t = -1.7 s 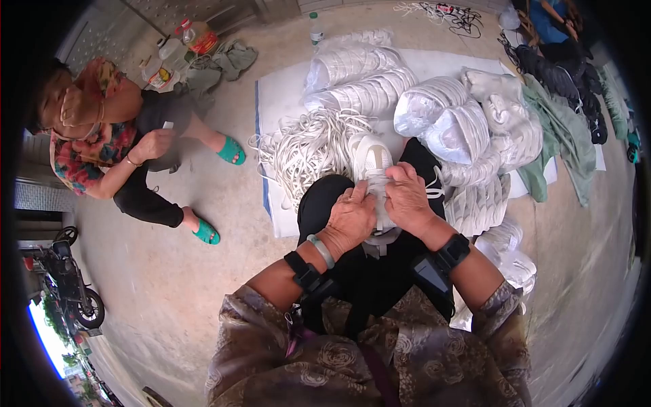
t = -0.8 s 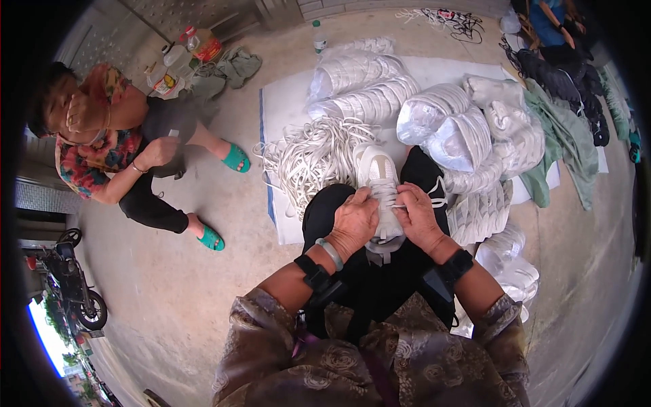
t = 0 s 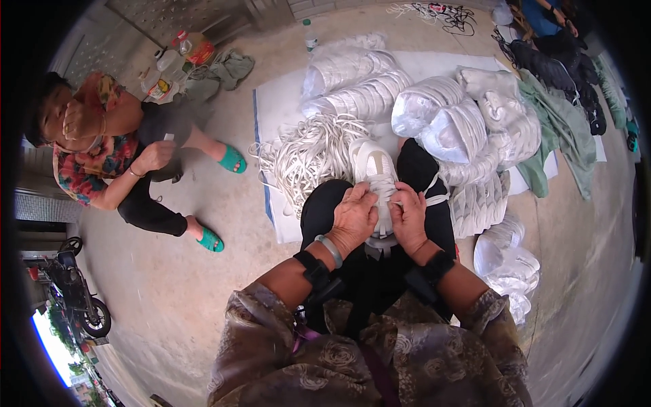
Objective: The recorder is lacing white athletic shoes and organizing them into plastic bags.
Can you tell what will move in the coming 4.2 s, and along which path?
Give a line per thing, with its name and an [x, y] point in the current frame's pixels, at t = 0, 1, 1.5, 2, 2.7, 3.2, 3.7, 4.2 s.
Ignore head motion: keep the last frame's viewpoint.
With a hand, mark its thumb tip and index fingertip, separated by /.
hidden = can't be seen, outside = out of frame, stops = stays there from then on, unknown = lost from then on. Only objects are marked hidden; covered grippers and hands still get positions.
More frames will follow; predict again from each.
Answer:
white shoelace: [387, 193] [385, 193] [395, 195] [397, 196] [401, 197] [377, 200] [388, 198] [391, 199]
left hand: [373, 210]/[375, 200] [373, 209]/[372, 202] [365, 202]/[363, 197] [368, 204]/[367, 198] [368, 205]/[366, 197] [231, 224]/[227, 222] [358, 211]/[366, 193] [351, 208]/[356, 205]
right hand: [392, 206]/[391, 202] [387, 209]/[388, 201] [472, 204]/[475, 204] [465, 169]/[467, 166] [428, 148]/[427, 145] [429, 195]/[425, 190] [421, 195]/[413, 188] [427, 178]/[421, 183]

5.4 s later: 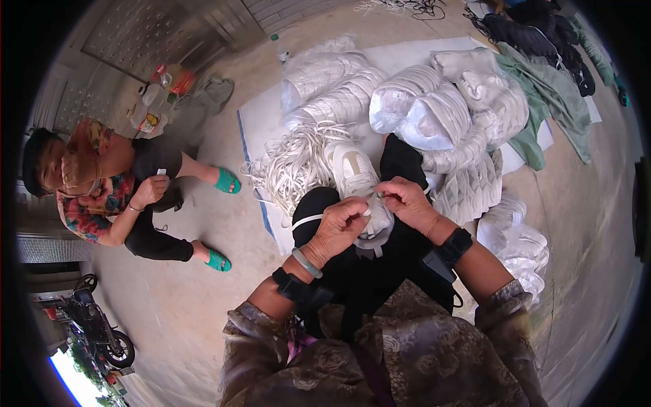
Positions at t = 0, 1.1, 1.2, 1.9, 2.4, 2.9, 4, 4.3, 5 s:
white shoelace: [370, 196] [357, 202] [345, 206] [347, 204] [346, 195] [357, 194] [368, 193] [370, 192] [376, 186]
left hand: [366, 221]/[366, 214] [323, 215]/[320, 212] [295, 220]/[293, 218] [270, 226]/[269, 232] [260, 189]/[258, 187] [244, 243]/[242, 243] [343, 198]/[344, 204] [337, 189]/[341, 187] [365, 206]/[365, 201]
right hand: [386, 200]/[379, 192] [382, 196]/[391, 193] [371, 200]/[377, 197] [398, 204]/[400, 200] [412, 192]/[409, 188] [473, 197]/[470, 193] [383, 187]/[378, 187] [387, 184]/[384, 183] [384, 183]/[383, 183]

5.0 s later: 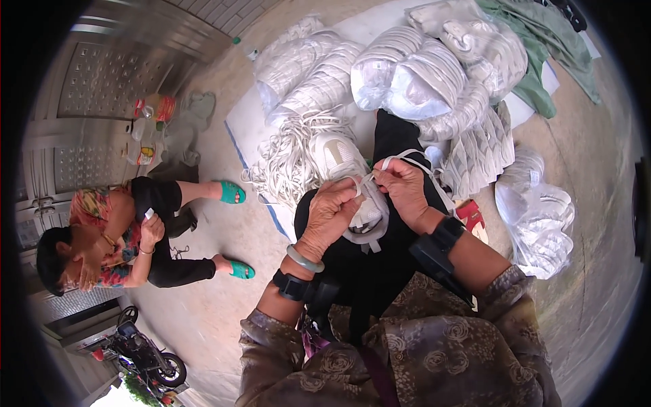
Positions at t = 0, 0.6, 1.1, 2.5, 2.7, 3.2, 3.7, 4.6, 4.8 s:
left hand: [359, 202]/[358, 197] [334, 202]/[335, 200] [318, 206]/[322, 209] [330, 191]/[332, 193] [332, 194]/[333, 196] [350, 214]/[347, 209] [356, 208]/[359, 200] [352, 205]/[355, 187] [352, 207]/[355, 190]
right hand: [376, 172]/[374, 172] [375, 178]/[374, 175] [376, 178]/[374, 176] [384, 182]/[392, 184] [384, 182]/[392, 185] [371, 176]/[373, 178] stops

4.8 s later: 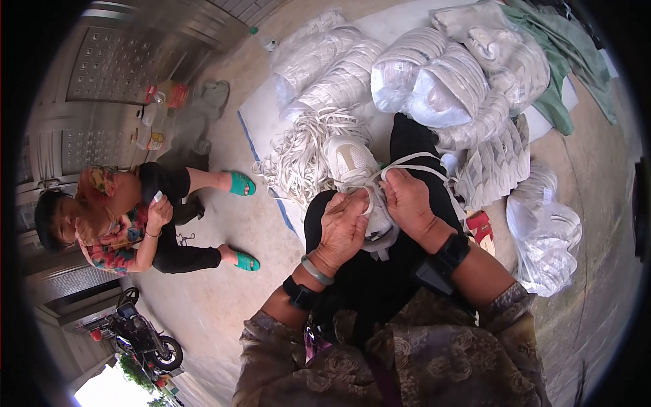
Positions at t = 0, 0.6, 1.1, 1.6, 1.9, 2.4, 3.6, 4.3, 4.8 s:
white shoelace: [372, 179] [371, 182] [373, 187] [372, 188] [371, 189] [369, 188] [357, 187] [351, 191] [395, 188]
left hand: [365, 213]/[369, 196] [368, 216]/[369, 207] [373, 220]/[372, 211] [349, 208]/[351, 206] [343, 206]/[345, 212] [349, 195]/[348, 192] [366, 222]/[350, 196] [349, 216]/[353, 195] [362, 218]/[356, 199]
right hand: [386, 183]/[388, 180] [388, 188]/[388, 183] [382, 191]/[387, 188] [387, 186]/[394, 181] [387, 195]/[398, 186] [392, 199]/[394, 194] [374, 204]/[365, 197] [362, 202]/[360, 198] [533, 226]/[538, 225]

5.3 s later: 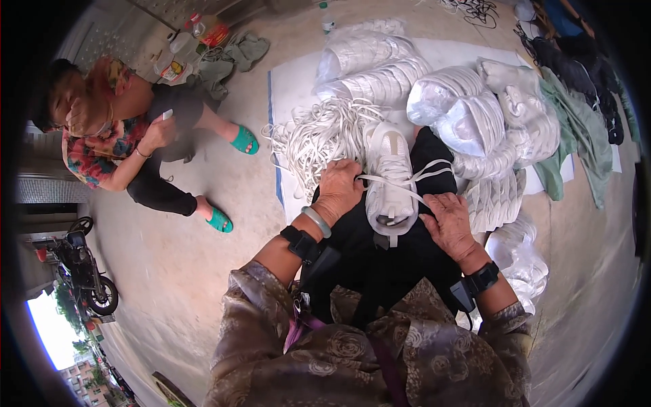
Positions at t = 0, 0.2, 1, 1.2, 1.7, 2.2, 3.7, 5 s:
white shoelace: [398, 184] [397, 185] [402, 179] [399, 180] [408, 177] [408, 168] [403, 179] [384, 186]
left hand: [355, 180]/[356, 171] [360, 178]/[362, 172] [384, 191]/[382, 174] [381, 196]/[371, 169] [397, 194]/[396, 182] [399, 186]/[400, 176] [383, 195]/[382, 186] [264, 234]/[261, 227]
right hand: [430, 214]/[430, 202] [440, 224]/[441, 218] [410, 195]/[416, 180] [413, 206]/[421, 201] [409, 215]/[423, 183] [408, 192]/[413, 182] [413, 202]/[409, 181] [420, 182]/[422, 165]

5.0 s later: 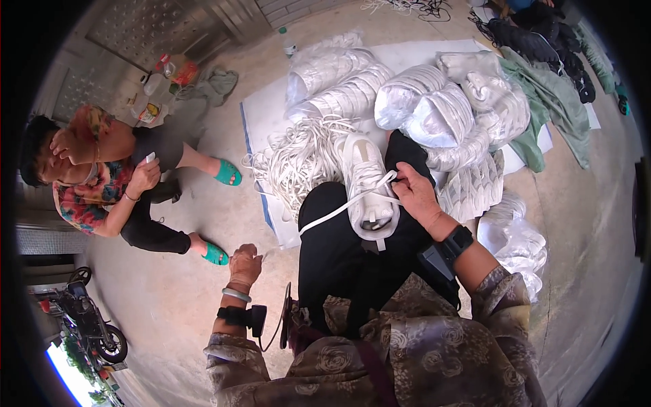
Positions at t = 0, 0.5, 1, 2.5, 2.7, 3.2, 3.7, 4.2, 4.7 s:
white shoelace: [364, 193] [370, 190] [366, 197] [376, 186] [376, 187] [376, 188] [372, 187] stops
left hand: [259, 259]/[255, 253] [353, 205]/[349, 203] [318, 238]/[318, 242] [344, 179]/[348, 187] [340, 191]/[342, 196] [339, 198]/[339, 198] [347, 202]/[347, 201] [343, 196]/[344, 193] [341, 197]/[342, 192]
right hand: [397, 183]/[396, 167] [401, 186]/[401, 181] [408, 212]/[409, 205] [396, 176]/[391, 173] [396, 185]/[395, 185] [395, 185]/[394, 186] [389, 186]/[391, 181] [387, 184]/[385, 173] [386, 185]/[395, 185]

